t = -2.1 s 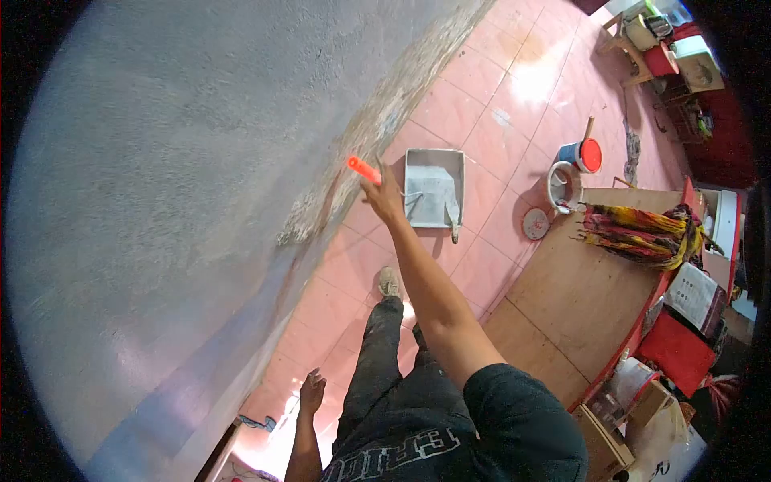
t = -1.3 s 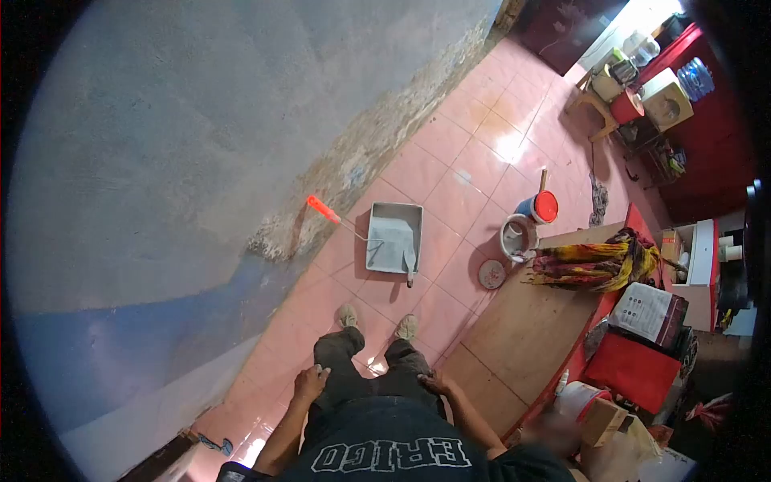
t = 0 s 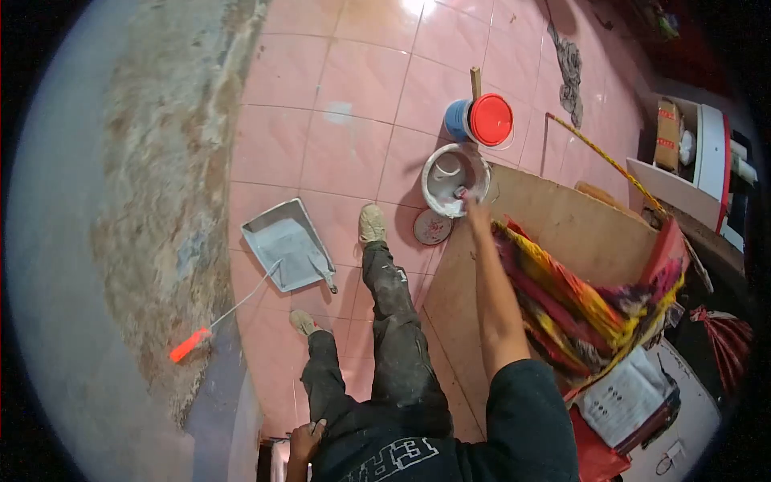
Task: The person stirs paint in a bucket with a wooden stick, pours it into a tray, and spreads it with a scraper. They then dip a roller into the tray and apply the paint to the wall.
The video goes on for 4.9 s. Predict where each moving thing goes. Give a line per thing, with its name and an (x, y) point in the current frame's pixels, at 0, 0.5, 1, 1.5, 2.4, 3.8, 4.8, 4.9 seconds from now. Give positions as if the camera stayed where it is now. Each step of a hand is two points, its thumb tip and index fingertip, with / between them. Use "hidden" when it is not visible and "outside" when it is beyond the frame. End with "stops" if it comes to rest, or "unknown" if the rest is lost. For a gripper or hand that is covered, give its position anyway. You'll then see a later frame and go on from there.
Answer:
blue paint bucket: (465, 119) (465, 119) (466, 112) (435, 108) (327, 192) (344, 217) stops
red bucket lid: (490, 119) (490, 119) (487, 111) (458, 104) (342, 185) (339, 226) stops
wooden stirring stick: (476, 84) (476, 84) (475, 81) (438, 75) (302, 189) (303, 221) stops
left hand: (323, 421)/(316, 432) (338, 409)/(335, 428) (344, 405)/(342, 423) (345, 405)/(342, 424) (299, 422)/(300, 437) (235, 389)/(233, 388) (204, 434)/(203, 449) (202, 418)/(202, 439)
right hand: (468, 195)/(470, 196) (499, 142)/(497, 147) (505, 110)/(502, 112) (471, 102)/(472, 108) (354, 192)/(354, 200) (366, 252)/(369, 248) (369, 246)/(375, 226) (367, 247)/(373, 225)

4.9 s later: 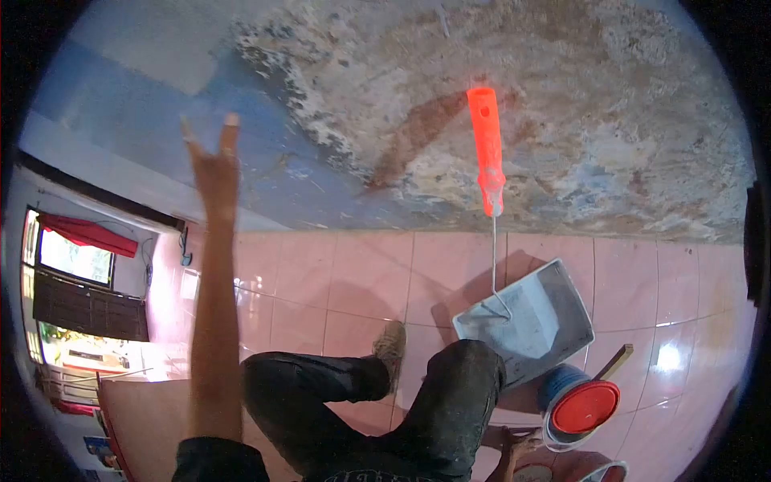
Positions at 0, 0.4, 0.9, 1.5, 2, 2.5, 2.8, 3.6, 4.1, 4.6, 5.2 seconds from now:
red bucket lid: (585, 407) (585, 407) (585, 407) (586, 405) (584, 469) hidden hidden hidden hidden hidden hidden
wooden stirring stick: (612, 365) (612, 365) (612, 365) (612, 365) (612, 365) (612, 365) (612, 365) (597, 431) (615, 420) (600, 442) (595, 441)
left hand: (238, 134)/(192, 118) (372, 134)/(280, 119) (372, 150)/(288, 124) (358, 163)/(294, 121) (355, 165)/(290, 119) (355, 165)/(291, 119) stops
right hand: (512, 423)/(542, 425) (507, 429)/(542, 428) (523, 435)/(545, 432) (617, 399)/(625, 386) outside (478, 467)/(481, 468) (583, 432)/(596, 431) (612, 424)/(610, 428) (641, 407)/(623, 416) (629, 433)/(608, 439) (621, 433)/(606, 441)

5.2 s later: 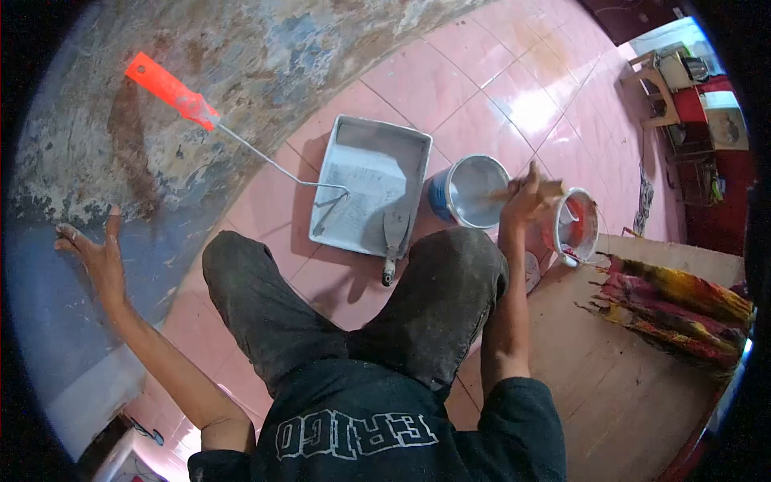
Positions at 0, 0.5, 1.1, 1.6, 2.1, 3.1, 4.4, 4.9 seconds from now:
wooden stirring stick: (520, 193) (507, 216) (510, 210) (510, 176) (518, 169) (522, 169) (516, 208) (513, 209)
left hand: (113, 210)/(62, 226) (111, 211)/(61, 229) (113, 215)/(61, 229) (111, 215)/(60, 229) (112, 214)/(61, 228) (111, 212)/(59, 227) (100, 252)/(68, 248) (315, 198)/(272, 150)
right hand: (532, 164)/(527, 182) (522, 192)/(515, 207) (521, 187)/(514, 201) (531, 155)/(524, 168) (529, 146)/(523, 160) (523, 146)/(518, 161) (521, 194)/(523, 206) (517, 194)/(523, 212)

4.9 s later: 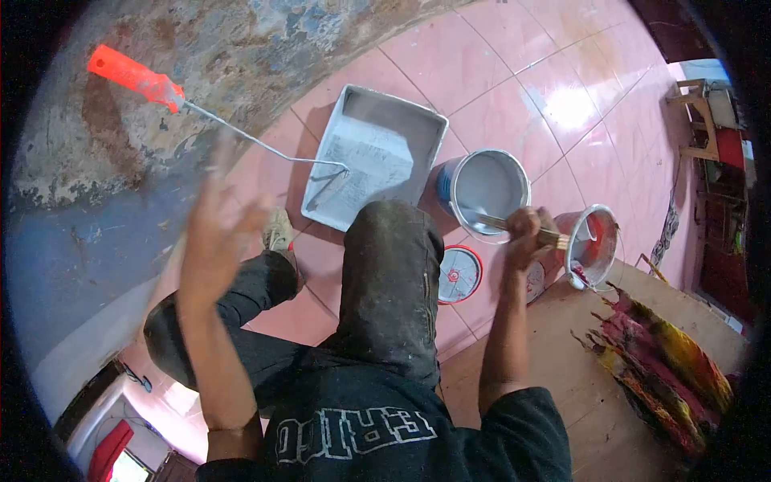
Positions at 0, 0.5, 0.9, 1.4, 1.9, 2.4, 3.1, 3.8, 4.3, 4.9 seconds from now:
blue paint bucket: (485, 189) (485, 189) (485, 189) (487, 182) (484, 183) (481, 187) (470, 182) (449, 160) (464, 159) (466, 161)
wooden stirring stick: (518, 229) (509, 224) (515, 246) (527, 215) (510, 198) (508, 199) (504, 187) (471, 153) (478, 151) (481, 154)
left hand: (265, 200)/(227, 139) (478, 211)/(481, 140) (496, 245)/(504, 223) (504, 248)/(517, 213) (503, 213)/(498, 195) (505, 214)/(510, 203) (506, 199)/(502, 184) (468, 163)/(466, 152) (475, 164)/(472, 147) (475, 169)/(472, 153)
right hand: (529, 208)/(532, 230) (509, 207)/(509, 214) (511, 263)/(526, 241) (527, 251)/(533, 224) (489, 241)/(485, 234) unknown

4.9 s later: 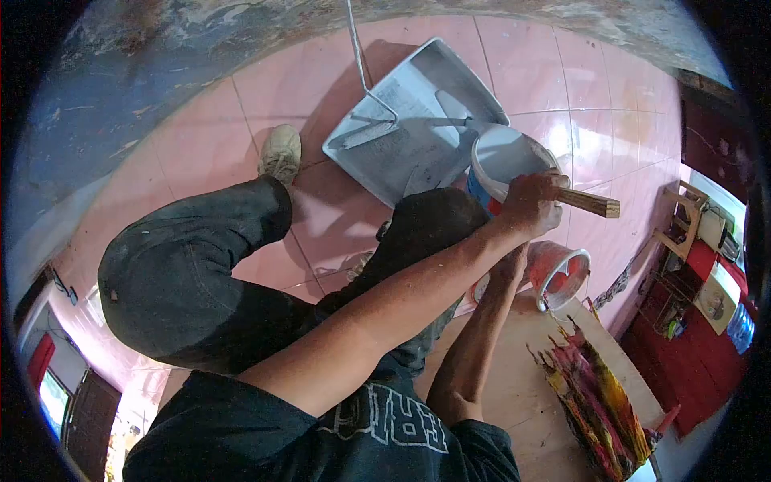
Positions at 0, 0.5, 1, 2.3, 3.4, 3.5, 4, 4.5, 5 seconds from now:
blue paint bucket: (510, 169) (509, 168) (512, 170) (508, 176) (516, 197) (519, 200) (526, 204) (532, 199) (561, 223)
wooden stirring stick: (567, 196) (568, 197) (568, 203) (564, 209) (561, 235) (560, 243) (561, 261) (570, 258) (584, 238)
left hand: (555, 205)/(560, 190) (556, 204)/(557, 193) (553, 208)/(558, 195) (556, 213)/(556, 203) (549, 229)/(550, 224) (545, 239)/(547, 230) (548, 251)/(544, 242) (551, 253)/(559, 240) (567, 233)/(581, 231)

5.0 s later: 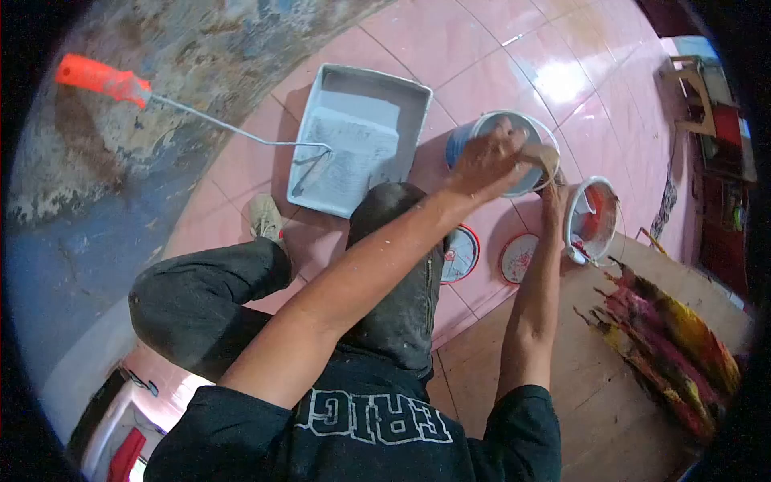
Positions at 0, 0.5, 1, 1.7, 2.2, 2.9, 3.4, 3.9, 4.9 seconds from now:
blue paint bucket: (500, 151) (500, 151) (500, 151) (500, 151) (500, 151) (500, 159) (520, 151) (526, 146) (526, 146)
red bucket lid: (455, 253) (450, 257) (464, 253) (519, 200) (519, 153) (516, 153) (538, 146) (551, 145) (551, 145)
wooden stirring stick: (526, 154) (514, 119) (447, 102) (461, 99) (486, 103) (448, 104) (485, 87) (509, 80) (509, 80)
left hand: (519, 161)/(532, 149) (527, 136)/(507, 123) (468, 108)/(457, 97) (477, 104)/(463, 101) (507, 116)/(488, 106) (495, 162)/(468, 139) (516, 143)/(500, 135) (512, 148)/(481, 124) (119, 215)/(116, 173)
right hand: (549, 167)/(541, 161) (469, 262)/(477, 264) (491, 271)/(494, 273) (531, 237)/(525, 238) (532, 194)/(525, 196) (506, 185)/(514, 195) (530, 179)/(534, 187) (600, 214)/(609, 211) (575, 214)/(576, 208)

